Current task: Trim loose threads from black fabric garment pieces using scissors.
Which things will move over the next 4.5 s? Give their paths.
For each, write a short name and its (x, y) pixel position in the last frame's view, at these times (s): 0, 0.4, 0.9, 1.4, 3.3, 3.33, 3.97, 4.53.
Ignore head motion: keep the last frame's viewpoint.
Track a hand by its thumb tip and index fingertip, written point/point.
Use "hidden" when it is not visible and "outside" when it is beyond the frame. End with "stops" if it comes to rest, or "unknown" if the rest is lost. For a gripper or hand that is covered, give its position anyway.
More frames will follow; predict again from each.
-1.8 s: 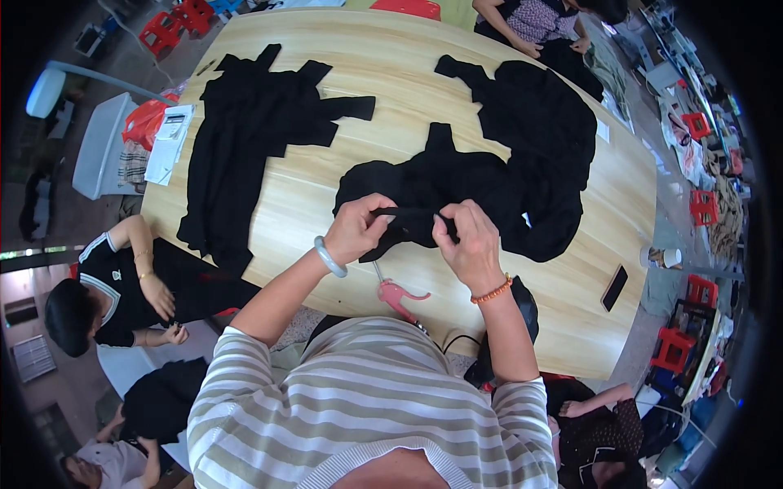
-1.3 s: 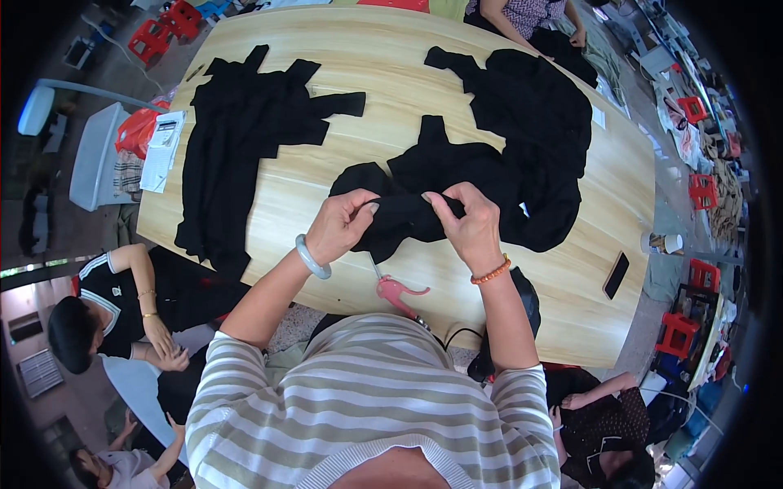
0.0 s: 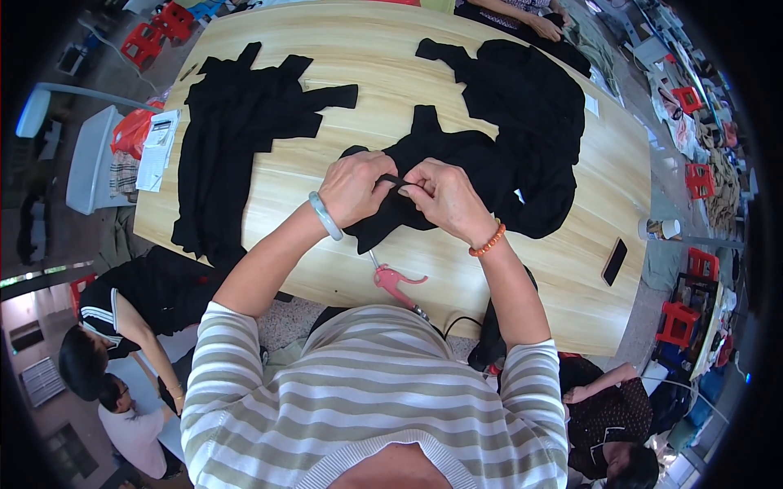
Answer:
black garment with white label: (434, 171) (424, 164) (414, 170) (420, 166) stops
left hand: (383, 184)/(388, 176) (403, 205)/(409, 192) (405, 219)/(399, 220) (399, 213)/(398, 220) (396, 213)/(399, 206) (395, 214)/(399, 207) (376, 200)/(376, 198) (378, 203)/(378, 201)
right hand: (410, 189)/(414, 187) (413, 181)/(417, 181) (431, 170)/(433, 169) (418, 206)/(416, 204) (414, 212)/(416, 206) (415, 212)/(417, 206) (433, 196)/(432, 194) (405, 206)/(398, 204)

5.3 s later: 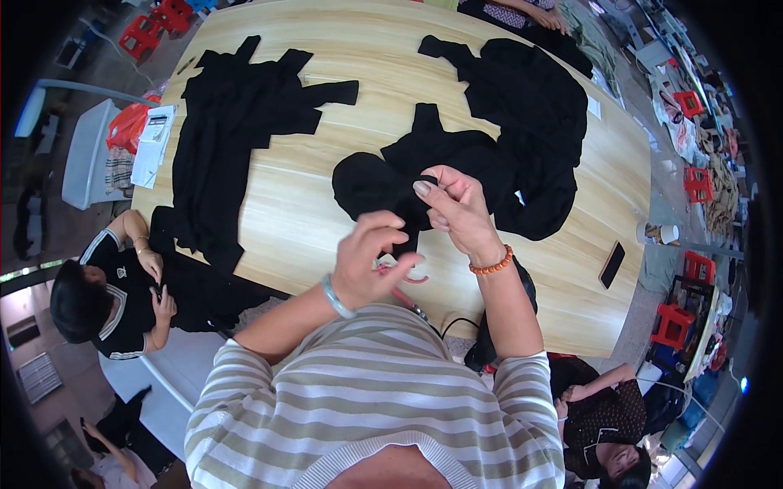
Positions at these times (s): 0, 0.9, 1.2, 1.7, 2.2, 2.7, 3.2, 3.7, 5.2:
black garment with white label: (418, 169) (424, 172) (425, 171) (434, 173) (437, 174) (437, 170) (393, 184) (331, 268) (253, 140)
pink air blow gun: (399, 287) (399, 287) (399, 287) (399, 287) (399, 287) (399, 287) (399, 287) (392, 279) (389, 211)
left hand: (411, 244)/(403, 226) (401, 228)/(402, 227) (397, 226)/(396, 223) (387, 225)/(397, 213) (377, 236)/(382, 226) (382, 229)/(384, 218) (274, 184)/(272, 161) (305, 407)/(291, 397) (256, 184)/(234, 159)
right hand: (418, 189)/(415, 186) (420, 227)/(421, 217) (420, 232)/(418, 223) (412, 242)/(410, 229) (402, 244)/(396, 236) (401, 229)/(402, 223) (395, 237)/(402, 236) (399, 288)/(396, 270) (398, 230)/(406, 215)

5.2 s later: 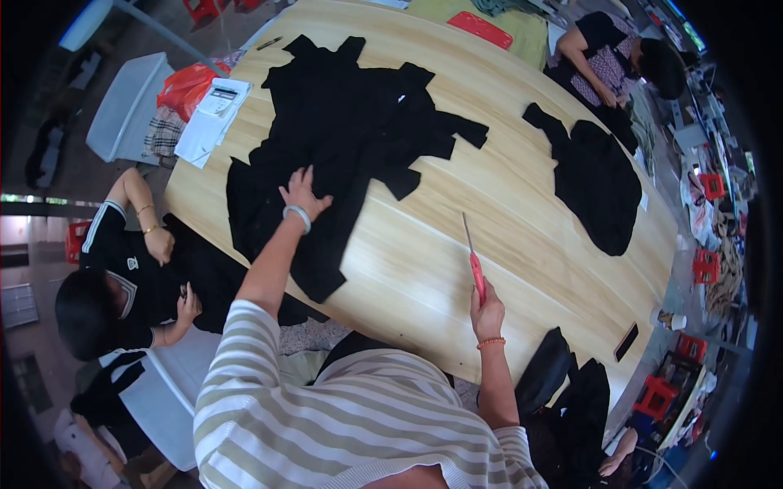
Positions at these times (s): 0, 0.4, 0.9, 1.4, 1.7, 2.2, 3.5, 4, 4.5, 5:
black garment with white label: (336, 153) (433, 198) (465, 215) (459, 215) (452, 212) (458, 212) (447, 209) (446, 208) (462, 206) (595, 265)
pink air blow gun: (477, 271) (489, 259) (488, 273) (471, 295) (457, 321) (469, 303) (449, 272) (448, 275) (449, 272) (518, 253)
pile of black garments: (324, 141) (431, 194) (472, 222) stops
left hand: (329, 201)/(309, 167) (428, 259)/(435, 218) (392, 250)/(383, 227) (402, 244)/(403, 240) (392, 239)/(390, 237) (394, 225)/(386, 228) (380, 201)/(370, 199) (369, 196)/(368, 203) (385, 209)/(390, 216) (613, 378)/(611, 372)
right hand: (475, 289)/(484, 275) (487, 274)/(496, 261) (488, 284)/(491, 272) (478, 310)/(478, 291) (468, 334)/(468, 318) (478, 317)/(476, 302) (456, 283)/(456, 268) (453, 286)/(455, 269) (451, 289)/(460, 281) (516, 275)/(528, 269)

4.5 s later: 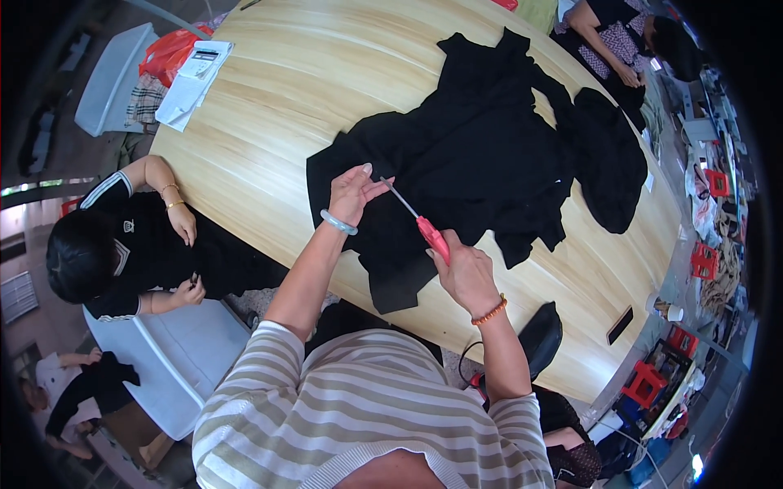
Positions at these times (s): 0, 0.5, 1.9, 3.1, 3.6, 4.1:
black garment with white label: (453, 165) (596, 238) (603, 280) stops
pink air blow gun: (432, 236) (512, 219) (508, 224) (478, 190) (501, 220) (478, 274)
black buttoned garment: hidden (426, 187) (442, 194) (442, 216) (442, 202) (442, 194)
left hand: (367, 166)/(372, 173) (606, 375)/(605, 367) (406, 249)/(410, 238) (421, 277)/(426, 265) (390, 252)/(391, 248) (395, 223)/(393, 227)
right hand: (434, 255)/(445, 246) (510, 244)/(523, 238) (508, 236)/(511, 221) (473, 204)/(487, 195) (495, 231)/(503, 218) (475, 288)/(481, 269)

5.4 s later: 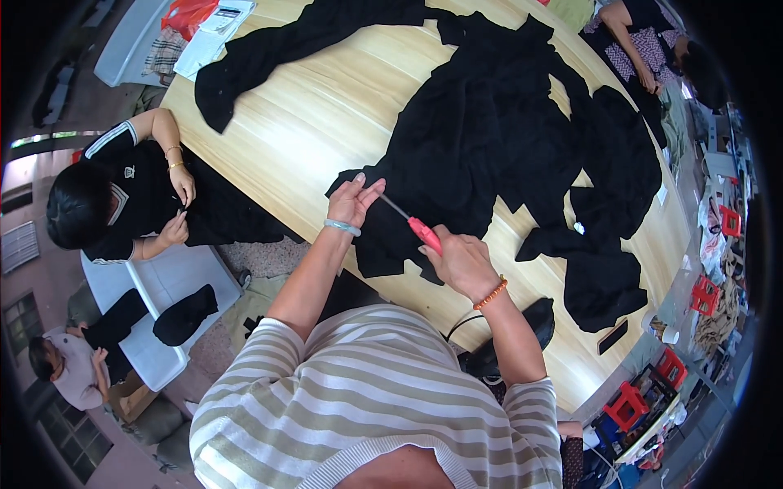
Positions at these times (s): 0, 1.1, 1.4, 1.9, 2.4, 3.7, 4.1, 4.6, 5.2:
pink air blow gun: (425, 233) (474, 281) (470, 291) (457, 288) (631, 270) (563, 202) (520, 248) (472, 281) (456, 293)
black buttoned garment: (440, 165) (452, 170) (453, 167) (484, 167) (653, 250) (615, 274) stops
pile of black garments: (465, 134) (465, 134) (465, 134) (465, 134) (465, 134) (475, 152) (472, 157) (471, 147) (471, 149)
left hand: (360, 176)/(361, 181) (414, 209)/(401, 213) (407, 210)/(402, 213) (415, 205)/(411, 214) (534, 341)/(554, 330) (393, 238)/(419, 225) (447, 218)/(439, 199) (429, 198)/(426, 189) (409, 232)/(402, 226)
right hand: (427, 247)/(440, 237) (479, 300)/(490, 293) (477, 304)/(488, 297) (470, 299)/(472, 293) (633, 255)/(637, 248) (554, 205)/(567, 200) (509, 257)/(521, 254) (469, 294)/(482, 286) (458, 306)/(469, 296)

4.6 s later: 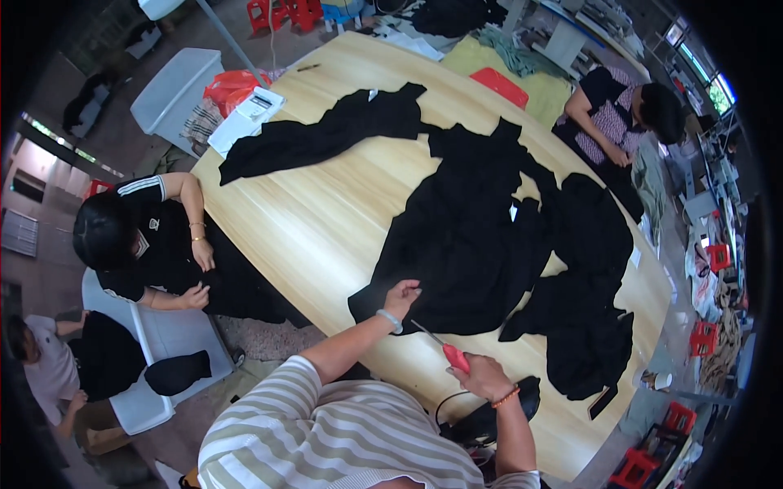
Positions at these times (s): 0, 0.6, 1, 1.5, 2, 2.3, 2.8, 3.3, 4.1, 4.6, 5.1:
pink air blow gun: (455, 357) (441, 369) (463, 343) (467, 333) (452, 330) (446, 323) (453, 303) (451, 328) (451, 331) (460, 333) (460, 335)
left hand: (418, 290)/(416, 283) (400, 320)/(394, 315) (426, 289)/(424, 268) (407, 263)/(403, 260) (401, 271)/(393, 269) (387, 250)/(381, 254) (393, 257)/(389, 259) (399, 262)/(392, 264) (391, 260)/(387, 261) (386, 248)/(384, 248) (413, 268)/(403, 271)
right hand: (453, 367)/(465, 362) (443, 378)/(453, 371) (458, 353)/(466, 342) (462, 342)/(470, 336) (450, 343)/(458, 334) (443, 334)/(453, 325) (446, 317)/(457, 313) (447, 337)/(458, 331) (447, 340)/(458, 333) (457, 342)/(467, 333) (457, 346)/(467, 340)

